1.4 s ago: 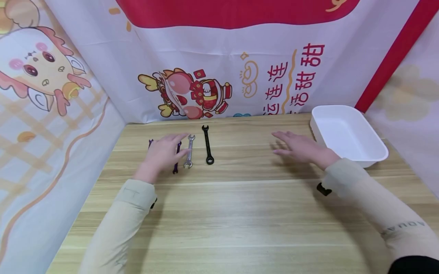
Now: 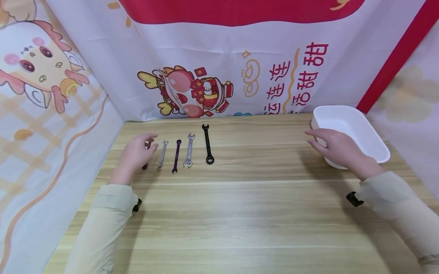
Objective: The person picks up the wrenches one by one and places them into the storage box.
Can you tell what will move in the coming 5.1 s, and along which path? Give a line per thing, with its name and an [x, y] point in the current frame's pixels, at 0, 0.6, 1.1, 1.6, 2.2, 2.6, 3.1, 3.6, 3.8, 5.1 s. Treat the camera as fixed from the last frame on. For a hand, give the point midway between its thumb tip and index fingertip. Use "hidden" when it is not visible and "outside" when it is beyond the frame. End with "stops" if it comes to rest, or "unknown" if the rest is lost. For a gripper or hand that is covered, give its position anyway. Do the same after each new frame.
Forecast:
white plastic storage box: [350, 135] [350, 135] [350, 135] [350, 135] [350, 135] [350, 135] [350, 136] [346, 136] [344, 136] [324, 134]
left hand: [154, 139] [147, 142] [144, 144] [144, 147] [145, 150] [145, 152] stops
right hand: [303, 138] [317, 138] [323, 142] [323, 150] [325, 155] [327, 157] [326, 157] [321, 156] [319, 155] [303, 155]

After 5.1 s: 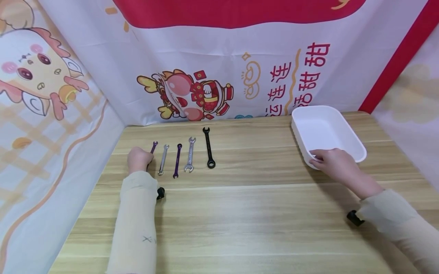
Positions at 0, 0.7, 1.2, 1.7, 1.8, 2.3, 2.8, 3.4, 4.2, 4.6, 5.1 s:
white plastic storage box: [327, 136] [325, 136] [322, 137] [318, 137] [317, 137] [311, 138] [306, 139] [298, 138] [287, 140] [281, 140] [273, 140]
purple wrench: [150, 157] [151, 155] [152, 155] [151, 153] [151, 153] [149, 152] [150, 152] [152, 153] [154, 151] [154, 150] [156, 149]
left hand: [146, 158] [147, 158] [146, 157] [147, 153] [148, 153] [148, 153] [149, 153] [149, 153] [152, 152] [152, 150] [155, 148]
right hand: [306, 158] [304, 158] [300, 158] [294, 159] [294, 159] [288, 160] [284, 161] [276, 161] [263, 162] [257, 162] [250, 163]

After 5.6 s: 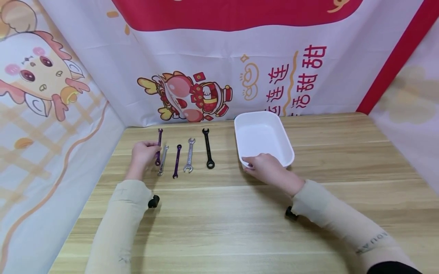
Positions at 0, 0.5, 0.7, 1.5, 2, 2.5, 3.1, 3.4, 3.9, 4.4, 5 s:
white plastic storage box: [263, 142] [257, 142] [256, 142] stops
purple wrench: [159, 148] [161, 148] [163, 147] [173, 148] [177, 147] [182, 147] [189, 145] [193, 144] [200, 141] [212, 138] [227, 136]
left hand: [157, 147] [159, 147] [161, 147] [171, 146] [175, 146] [181, 146] [187, 143] [191, 141] [197, 139] [209, 135] [223, 133]
right hand: [240, 164] [234, 165] [233, 166] [228, 166] [231, 170] [247, 165] [264, 166] [269, 168] [271, 169] stops

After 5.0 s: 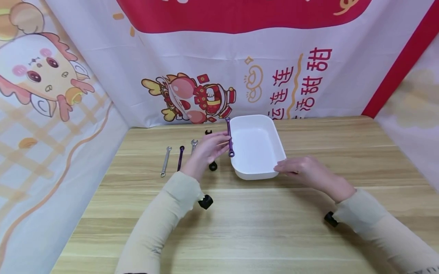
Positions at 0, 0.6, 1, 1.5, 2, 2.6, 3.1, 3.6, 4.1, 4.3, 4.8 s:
purple wrench: [230, 138] [242, 137] [247, 136] [253, 135] [259, 136] [262, 137] [264, 139] [264, 142] [264, 146] stops
left hand: [227, 135] [239, 135] [244, 134] [251, 134] [256, 135] [259, 137] [262, 139] [261, 142] [261, 145] stops

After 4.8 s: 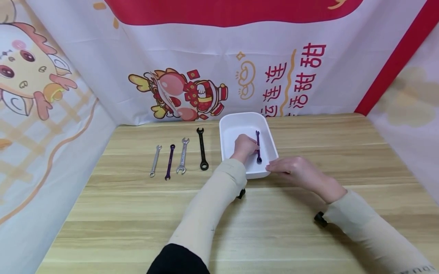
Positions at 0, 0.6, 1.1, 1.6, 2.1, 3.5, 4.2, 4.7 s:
left hand: [254, 146] [255, 149] [255, 146] [256, 139] [253, 135] [233, 128] [207, 133] [192, 139]

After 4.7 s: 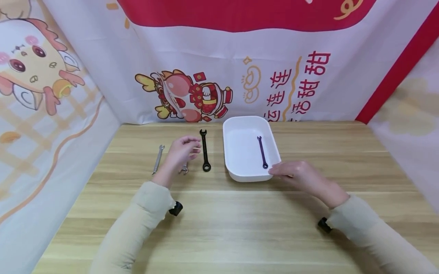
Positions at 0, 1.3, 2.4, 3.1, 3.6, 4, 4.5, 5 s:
left hand: [196, 140] [159, 145] [159, 155] [156, 155] [156, 155] [157, 157] [155, 155] [157, 158]

